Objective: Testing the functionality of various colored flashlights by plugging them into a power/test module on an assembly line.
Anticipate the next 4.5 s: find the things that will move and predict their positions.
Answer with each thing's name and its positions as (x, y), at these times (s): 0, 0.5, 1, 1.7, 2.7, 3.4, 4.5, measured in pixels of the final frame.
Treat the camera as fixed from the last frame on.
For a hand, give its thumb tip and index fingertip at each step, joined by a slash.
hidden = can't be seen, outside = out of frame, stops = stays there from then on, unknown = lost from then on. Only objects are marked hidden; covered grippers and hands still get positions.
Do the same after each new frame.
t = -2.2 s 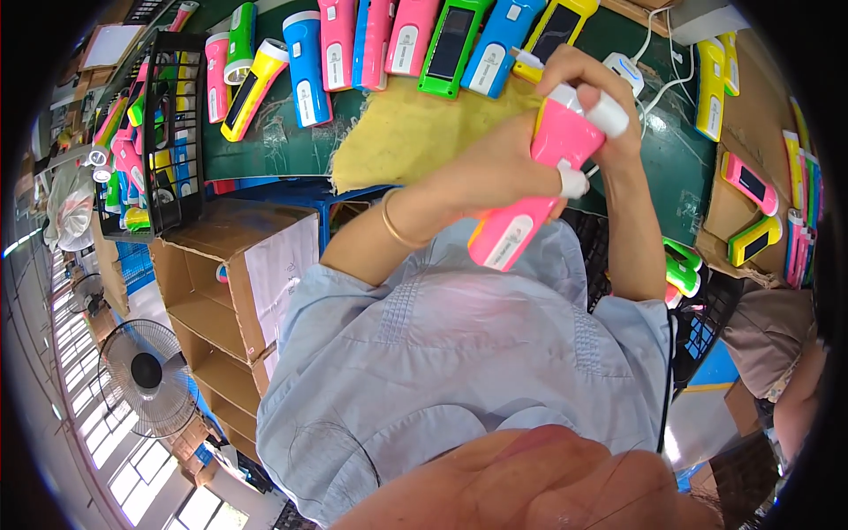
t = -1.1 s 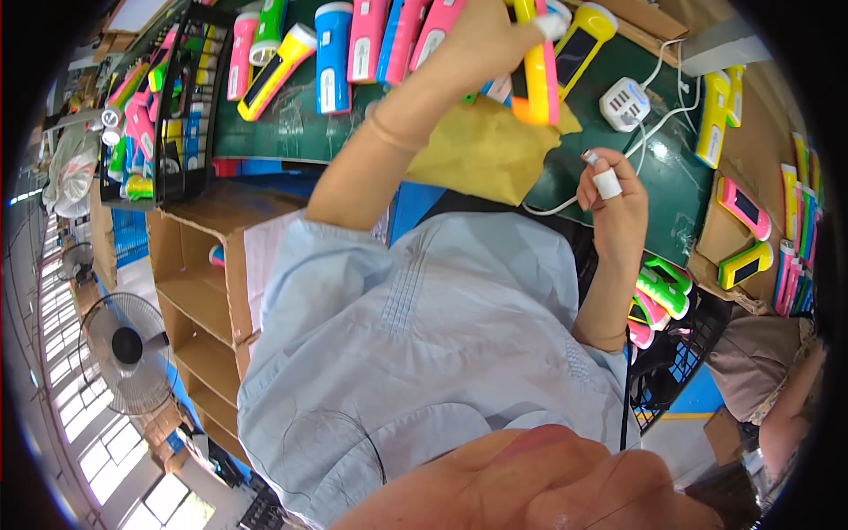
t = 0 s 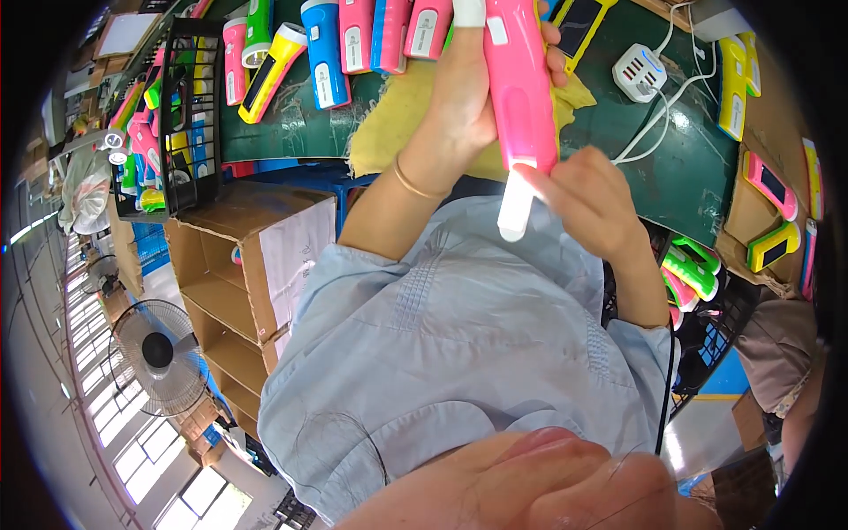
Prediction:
pink and yellow flashlight: (521, 86) (545, 134) (523, 131) (525, 109) (496, 82) (522, 95) (774, 143)
pink and blue flashlight: (391, 33) (391, 33) (391, 33) (391, 33) (391, 33) (391, 33) outside
white charging cable: (623, 155) (631, 149) (588, 179) (580, 186) (596, 171) (620, 158) (613, 144)
left hand: outside/(536, 7) (547, 172)/(557, 115) (554, 173)/(532, 96) (560, 135)/(527, 70) (510, 22)/(520, 18) (438, 8)/(518, 27) (394, 4)/(365, 3)
right hand: (545, 199)/(537, 179) (526, 163)/(549, 117) (592, 146)/(585, 152) (566, 127)/(567, 129) (639, 149)/(629, 104) (527, 103)/(512, 85) (775, 162)/(771, 151)

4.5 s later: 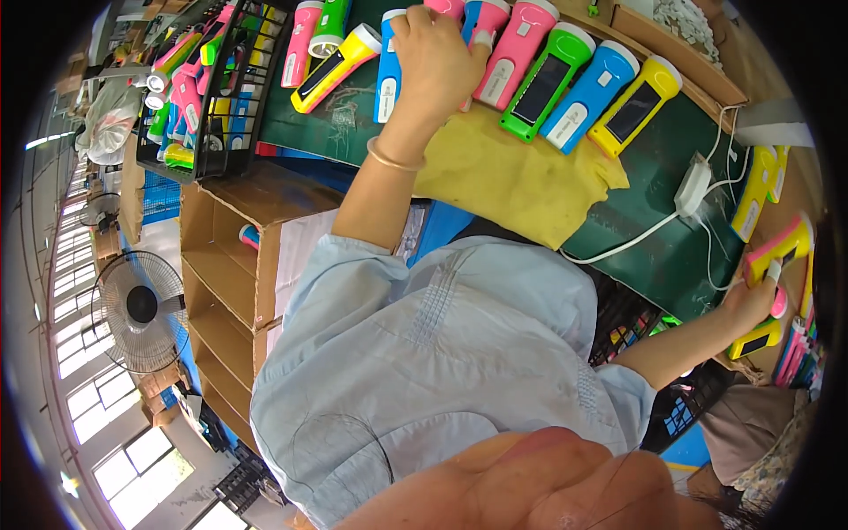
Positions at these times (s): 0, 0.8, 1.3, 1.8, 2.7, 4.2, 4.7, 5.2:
pink and yellow flashlight: (778, 249) (748, 353) stops
pink and blue flashlight: (482, 33) (580, 187) (564, 154) (555, 182) (578, 200) (556, 105) (578, 147) (568, 155)
white charging cable: (636, 240) (636, 240) (627, 255) (614, 253) (622, 267) (618, 259) (601, 271) (648, 264)
left hand: (477, 41)/(450, 30) (600, 182)/(610, 144) (583, 126)/(590, 124) (571, 169)/(580, 150) (604, 212)/(607, 163) (605, 45)/outside (589, 84)/(617, 112) (526, 51)/(582, 81)
right hand: (774, 264)/(773, 253) (547, 230)/(566, 198) (648, 197)/(654, 184) (643, 192)/(643, 171) (605, 188)/(603, 181) (650, 195)/(637, 175) (610, 170)/(612, 154) (555, 265)/(553, 255)

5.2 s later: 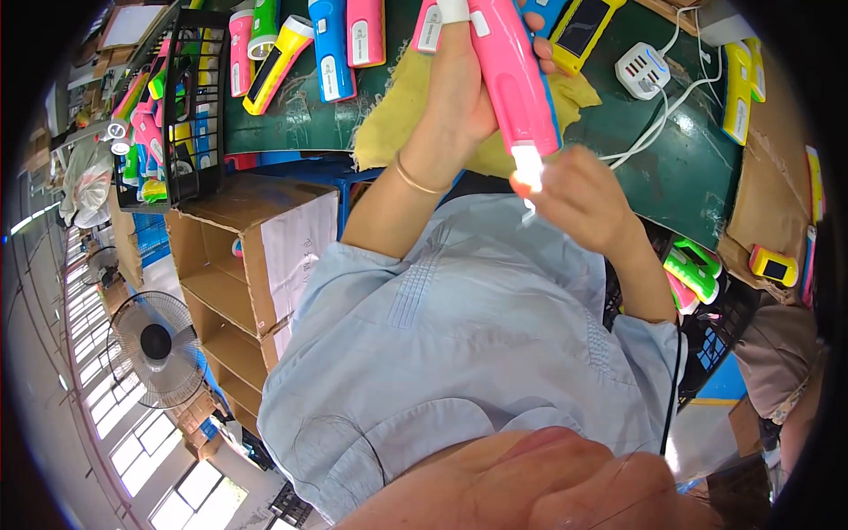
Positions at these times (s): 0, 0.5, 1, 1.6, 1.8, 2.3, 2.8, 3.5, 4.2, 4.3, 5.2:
pink and blue flashlight: (514, 77) (579, 205) (490, 81) (513, 95) (524, 90) (527, 92) (485, 67) (539, 75) (508, 70) (515, 77) (734, 106)
white charging cable: (623, 156) (628, 151) (586, 182) (587, 180) (593, 179) (585, 182) (596, 166) (641, 132) (632, 147) (638, 142) (628, 159)
left hand: outside/(509, 4) (567, 223)/(595, 151) (494, 44)/(502, 33) (542, 73)/(530, 61) (542, 79)/(530, 45) (559, 115)/(526, 46) (519, 44)/(494, 27) outside (407, 7)/(498, 6) (417, 6)/(519, 12) outside
right hand: (534, 198)/(526, 186) (539, 153)/(550, 110) (595, 143)/(582, 145) (587, 131)/(578, 145) (599, 124)/(588, 139) (571, 98)/(569, 98) (625, 132)/(609, 105) (535, 94)/(521, 70) (531, 116)/(541, 86) (540, 104)/(535, 76) (738, 137)/(714, 110)

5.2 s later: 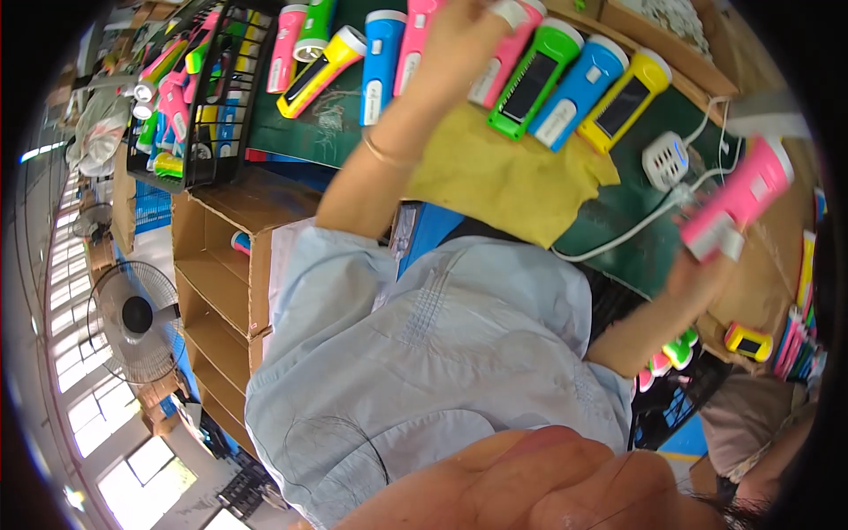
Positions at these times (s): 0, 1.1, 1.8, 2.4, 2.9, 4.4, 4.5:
pink and blue flashlight: (738, 199) (766, 261) stops
pink and yellow flashlight: hidden (598, 183) (577, 146) (536, 101) (560, 155) (553, 179) (556, 182)
white charging cable: (629, 235) (629, 235) (584, 253) (603, 245) (600, 249) (593, 259) (594, 261)
left hand: (510, 1)/outside (562, 233)/(555, 146) (601, 110)/(605, 116) (575, 33)/outside (583, 105)/(590, 104) (570, 210)/(560, 133) (571, 211)/(565, 131)
right hand: (734, 229)/(718, 200) (576, 217)/(598, 184) (610, 224)/(605, 203) (626, 182)/(624, 163) (588, 195)/(584, 181) (605, 222)/(597, 226) (605, 224)/(596, 228)

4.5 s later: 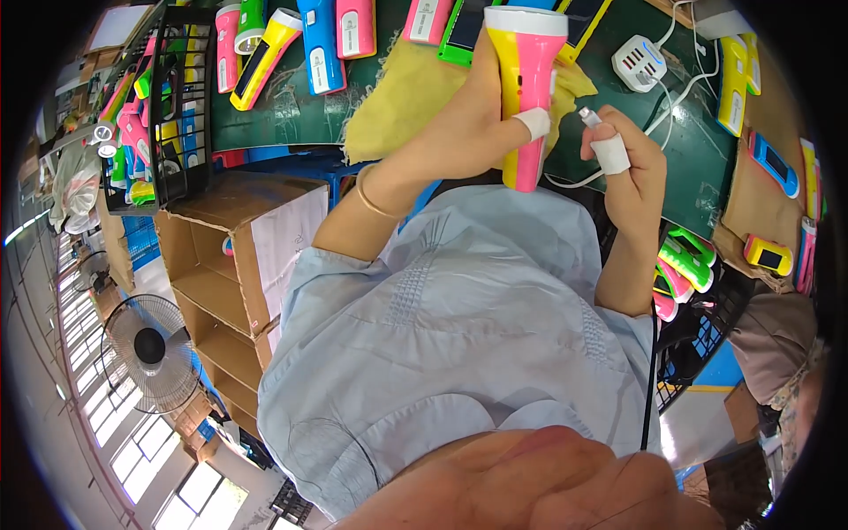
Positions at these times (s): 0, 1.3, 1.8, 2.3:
pink and yellow flashlight: (527, 95) (536, 80) (513, 56) (509, 67)
white charging cable: (591, 179) (642, 134) (632, 150) (640, 133)
left hand: (552, 123)/(524, 41) outside/(526, 1) outside outside/(524, 8)
right hand: (592, 130)/(585, 139) (538, 103)/(529, 75) (528, 95)/(545, 79) (529, 90)/(521, 69)

